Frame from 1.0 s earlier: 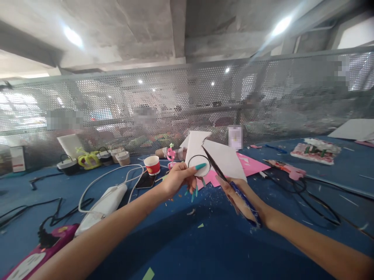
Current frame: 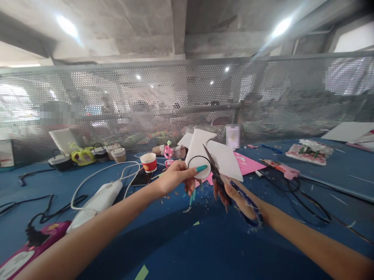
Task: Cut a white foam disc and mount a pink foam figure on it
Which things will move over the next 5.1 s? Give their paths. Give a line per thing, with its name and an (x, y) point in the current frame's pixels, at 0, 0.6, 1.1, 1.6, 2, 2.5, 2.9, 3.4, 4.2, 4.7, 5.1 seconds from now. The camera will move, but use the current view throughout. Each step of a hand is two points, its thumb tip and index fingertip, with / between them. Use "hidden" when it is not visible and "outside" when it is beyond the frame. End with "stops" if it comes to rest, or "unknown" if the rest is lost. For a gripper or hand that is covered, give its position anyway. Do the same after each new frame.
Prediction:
left hand: (201, 170)/(195, 183) (202, 171)/(199, 184) (202, 171)/(197, 184) (204, 176)/(199, 190) (202, 174)/(199, 187) (201, 174)/(196, 187) (204, 173)/(203, 187) (204, 172)/(202, 181) (201, 171)/(198, 182) (200, 171)/(197, 181) (201, 176)/(196, 185)
right hand: (224, 182)/(220, 197) (224, 185)/(223, 196) (221, 184)/(225, 195) (220, 184)/(219, 195) (214, 185)/(217, 192) (212, 185)/(219, 194) (210, 186)/(221, 196) (216, 180)/(222, 195) (220, 180)/(219, 194) (214, 182)/(224, 193) (215, 181)/(219, 194)

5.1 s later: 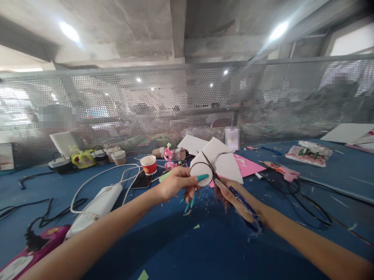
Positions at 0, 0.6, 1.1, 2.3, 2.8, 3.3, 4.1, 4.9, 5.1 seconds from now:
white foam disc with black outline: (202, 173) (200, 173) (203, 174) (193, 160) (201, 168) (201, 170) (201, 170) (200, 179) (199, 183)
left hand: (201, 178)/(197, 188) (200, 178)/(196, 188) (203, 178)/(200, 187) (191, 157)/(191, 173) (203, 168)/(201, 185) (204, 169)/(200, 186) (204, 171)/(199, 186) (202, 180)/(198, 195) (200, 183)/(199, 197)

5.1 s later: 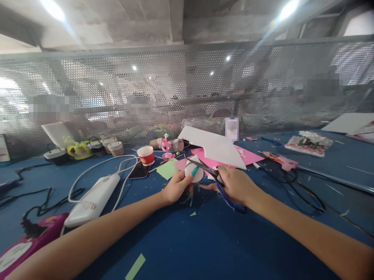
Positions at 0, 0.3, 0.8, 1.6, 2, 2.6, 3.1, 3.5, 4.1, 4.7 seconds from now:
blue-handled scissors: (215, 174) (215, 175) (216, 173) (217, 171) (214, 174) (213, 174) (214, 175) (217, 174) (222, 169) (216, 174)
white foam disc with black outline: (195, 173) (194, 173) (195, 171) (194, 167) (191, 167) (192, 170) (192, 172) (193, 171) (189, 163) (190, 166)
left hand: (196, 173)/(195, 186) (195, 173)/(195, 186) (195, 171)/(195, 183) (194, 169)/(194, 173) (190, 167)/(192, 171) (189, 170)/(192, 177) (190, 172)/(193, 177) (191, 169)/(193, 175) (189, 164)/(189, 169) (194, 172)/(196, 172)
right hand: (211, 181)/(219, 178) (211, 181)/(218, 177) (212, 180)/(220, 176) (212, 177)/(221, 180) (216, 166)/(220, 192) (207, 186)/(215, 184) (207, 189)/(217, 182) (209, 184)/(223, 184) (212, 174)/(226, 183) (209, 184)/(217, 179)

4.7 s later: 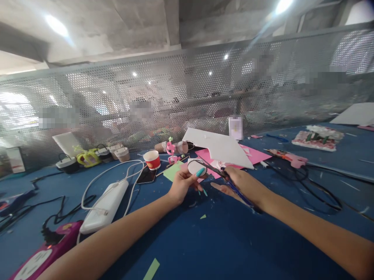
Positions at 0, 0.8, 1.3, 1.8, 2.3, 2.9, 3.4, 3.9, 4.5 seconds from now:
white foam disc with black outline: (197, 168) (200, 177) (202, 178) (203, 180) (202, 173) (190, 164) (196, 165) (198, 168) (201, 169)
left hand: (201, 174)/(203, 174) (209, 185)/(204, 189) (210, 187)/(204, 191) (212, 188)/(206, 193) (208, 181)/(205, 187) (197, 168)/(197, 167) (197, 168)/(193, 168) (199, 170)/(192, 164) (201, 174)/(195, 164)
right hand: (217, 185)/(225, 180) (215, 190)/(221, 175) (220, 192)/(223, 177) (219, 194)/(226, 184) (220, 181)/(230, 182) (221, 178)/(231, 182) (221, 178)/(233, 182) (221, 180)/(234, 183) (218, 186)/(227, 181)

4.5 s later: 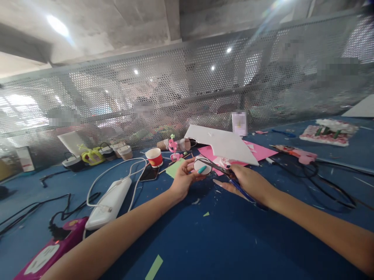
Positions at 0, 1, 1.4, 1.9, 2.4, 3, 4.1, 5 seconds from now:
left hand: (203, 171)/(197, 161) (206, 175)/(202, 170) (203, 172)/(201, 163) (206, 173)/(204, 165) (206, 174)/(205, 167) (206, 175)/(206, 166) (206, 173)/(198, 170) (206, 172)/(200, 166)
right hand: (221, 183)/(230, 178) (222, 183)/(230, 181) (223, 176)/(228, 171) (224, 180)/(231, 176) (222, 183)/(228, 175) (224, 183)/(233, 180) (224, 183)/(227, 170) (224, 178)/(233, 178)

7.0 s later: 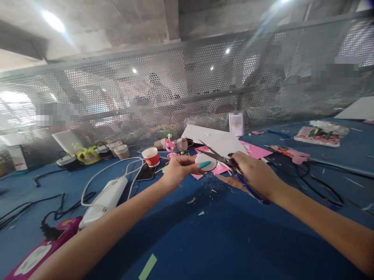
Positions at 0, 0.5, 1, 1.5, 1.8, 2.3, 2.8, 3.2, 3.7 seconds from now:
blue-handled scissors: (228, 163) (225, 171) (227, 172) (227, 167) (227, 168) (225, 172) stops
white foam disc with black outline: (206, 161) (203, 171) (203, 174) (201, 168) (203, 171) (204, 172) (205, 173) (205, 175) (207, 177)
left hand: (204, 166)/(202, 165) (203, 176)/(201, 175) (203, 177)/(202, 176) (201, 172)/(200, 169) (202, 173)/(202, 168) (203, 174)/(203, 170) (205, 176)/(204, 173) (205, 176)/(204, 173) (206, 178)/(206, 176)
right hand: (223, 174)/(235, 169) (220, 184)/(225, 173) (221, 182)/(229, 176) (223, 175)/(230, 172) (222, 178)/(228, 170) (220, 181)/(225, 172) (220, 182)/(224, 171) (221, 181)/(228, 178) (221, 182)/(227, 176)

